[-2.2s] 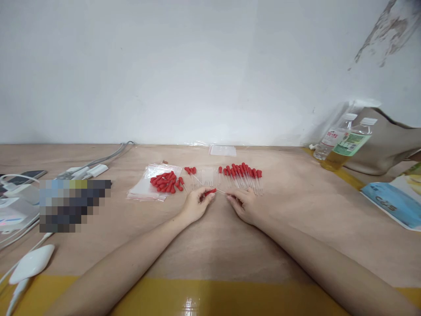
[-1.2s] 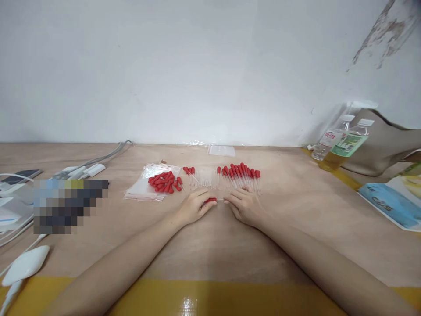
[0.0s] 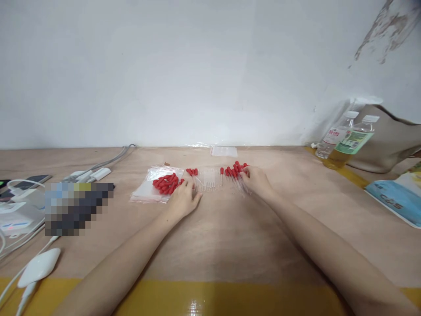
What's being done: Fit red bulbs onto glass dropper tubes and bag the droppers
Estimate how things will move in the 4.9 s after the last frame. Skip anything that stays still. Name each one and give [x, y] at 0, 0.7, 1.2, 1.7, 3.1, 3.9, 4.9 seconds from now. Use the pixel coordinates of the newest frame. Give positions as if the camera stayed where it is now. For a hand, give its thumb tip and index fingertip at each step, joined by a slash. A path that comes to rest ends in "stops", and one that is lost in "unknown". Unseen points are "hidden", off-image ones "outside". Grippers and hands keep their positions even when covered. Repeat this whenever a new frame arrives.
red rubber bulb: hidden hidden hidden [206, 181] [213, 193] [217, 201] [216, 203]
glass dropper tube: hidden hidden hidden [228, 192] [230, 195] [230, 202] [228, 204]
left hand: [200, 192]/[196, 187] [185, 178]/[189, 177] [183, 180]/[178, 181] [204, 182]/[204, 181] [217, 193]/[219, 192] [220, 202]/[223, 201] [221, 204]/[222, 205]
right hand: [243, 174]/[242, 177] [227, 179]/[228, 180] [231, 180]/[231, 180] [237, 193]/[231, 191] [231, 196]/[226, 194] [233, 199]/[230, 201] [223, 201]/[228, 208]

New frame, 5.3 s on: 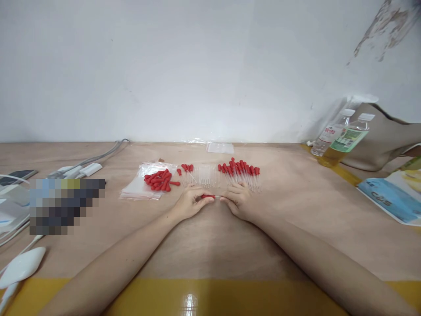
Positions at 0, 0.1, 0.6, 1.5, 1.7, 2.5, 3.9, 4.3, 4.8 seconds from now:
red rubber bulb: [208, 197] [208, 195] [210, 195] [208, 201] [208, 202] [236, 165] hidden hidden hidden
pile of red rubber bulbs: [160, 181] [160, 181] [160, 181] [160, 181] [160, 181] [160, 181] [168, 180] [180, 178] [182, 178]
left hand: [213, 199]/[214, 197] [213, 198]/[213, 197] [211, 194]/[208, 202] [216, 204]/[218, 202] [217, 205]/[218, 202] [201, 194]/[202, 183] [173, 171]/[170, 170] [184, 168]/[185, 169] [180, 165]/[180, 165]
right hand: [222, 198]/[220, 199] [223, 198]/[220, 198] [226, 197]/[221, 196] [222, 201]/[225, 207] [220, 201]/[224, 208] [237, 169]/[234, 169] [217, 176]/[217, 174] [226, 175]/[229, 183] [231, 188]/[234, 192]

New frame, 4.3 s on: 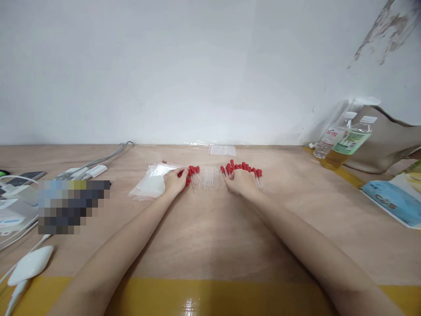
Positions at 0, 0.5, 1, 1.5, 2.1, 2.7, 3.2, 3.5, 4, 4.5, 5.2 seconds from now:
red rubber bulb: hidden hidden hidden [205, 194] [207, 193] [210, 202] [210, 204] [210, 201] [229, 167] hidden hidden
glass dropper tube: hidden [231, 183] [232, 184] [229, 189] [225, 199] [224, 201] [223, 204] [222, 201] hidden hidden hidden
left hand: [188, 170]/[188, 170] [183, 166]/[183, 167] [185, 168]/[183, 171] [212, 194]/[212, 189] [213, 196]/[213, 191] [215, 203]/[216, 204] [216, 206]/[215, 206] [215, 203]/[215, 202] [198, 193]/[196, 190] [197, 192]/[194, 190] [197, 192]/[192, 191]
right hand: [228, 177]/[232, 185] [234, 190]/[237, 194] [235, 190]/[238, 194] [234, 193]/[229, 189] [227, 201]/[223, 200] [227, 200]/[224, 201] [225, 202]/[227, 209] [222, 201]/[225, 208] [227, 174]/[226, 172] [227, 182]/[225, 182] [223, 185]/[225, 188]

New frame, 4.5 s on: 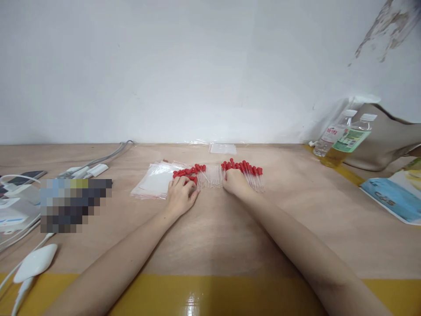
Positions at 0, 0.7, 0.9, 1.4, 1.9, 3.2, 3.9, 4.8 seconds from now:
glass dropper tube: hidden hidden hidden [223, 197] [231, 192] [226, 203] [236, 178] hidden
left hand: [198, 190]/[195, 188] [198, 190]/[194, 189] [195, 189]/[191, 186] [197, 183]/[192, 183] [208, 201]/[209, 198] [217, 205]/[218, 203] [203, 192]/[203, 183] [194, 187]/[185, 183]

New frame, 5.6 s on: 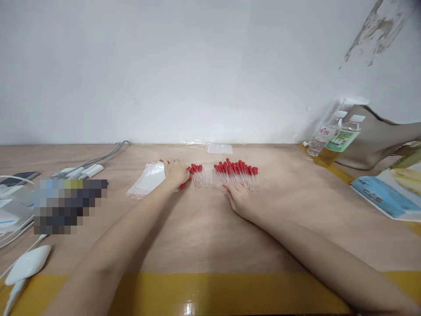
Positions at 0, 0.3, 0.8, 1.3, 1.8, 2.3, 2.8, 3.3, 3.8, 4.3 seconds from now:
red rubber bulb: hidden hidden [187, 178] [205, 191] [208, 200] [207, 204] [207, 200] [252, 167] hidden hidden
glass dropper tube: [224, 187] [223, 188] [223, 192] [223, 192] [223, 201] [221, 202] [220, 200] hidden hidden hidden
left hand: [187, 169]/[183, 171] [188, 171]/[187, 172] [191, 179]/[192, 176] [208, 193]/[211, 189] [212, 201]/[214, 202] [213, 204]/[214, 205] [214, 204]/[214, 199] [190, 184]/[189, 177] stops
right hand: [228, 192]/[223, 187] [229, 192]/[224, 190] [225, 194]/[224, 195] [225, 195]/[224, 196] [227, 199]/[226, 202] [223, 200]/[225, 206] [220, 198]/[223, 205] [252, 172]/[251, 167] [235, 175]/[234, 176] [221, 181]/[223, 182]

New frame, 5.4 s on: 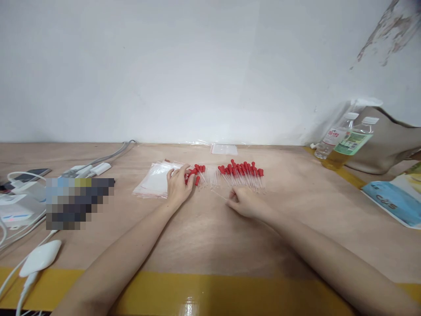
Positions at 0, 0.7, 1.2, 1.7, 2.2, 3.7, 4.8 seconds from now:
red rubber bulb: hidden [206, 190] [207, 190] [210, 199] [211, 199] hidden hidden
glass dropper tube: [222, 197] [228, 190] [226, 194] [225, 199] [225, 200] hidden hidden
left hand: [193, 176]/[193, 167] [212, 192]/[206, 190] [213, 192]/[213, 187] [216, 202]/[218, 199] [217, 203]/[219, 193] [206, 193]/[207, 185] [198, 181]/[195, 181]
right hand: [230, 202]/[233, 202] [230, 193]/[225, 191] [226, 198]/[220, 195] [229, 198]/[224, 199] [228, 199]/[223, 201] [225, 174]/[227, 171] [224, 169]/[225, 177]

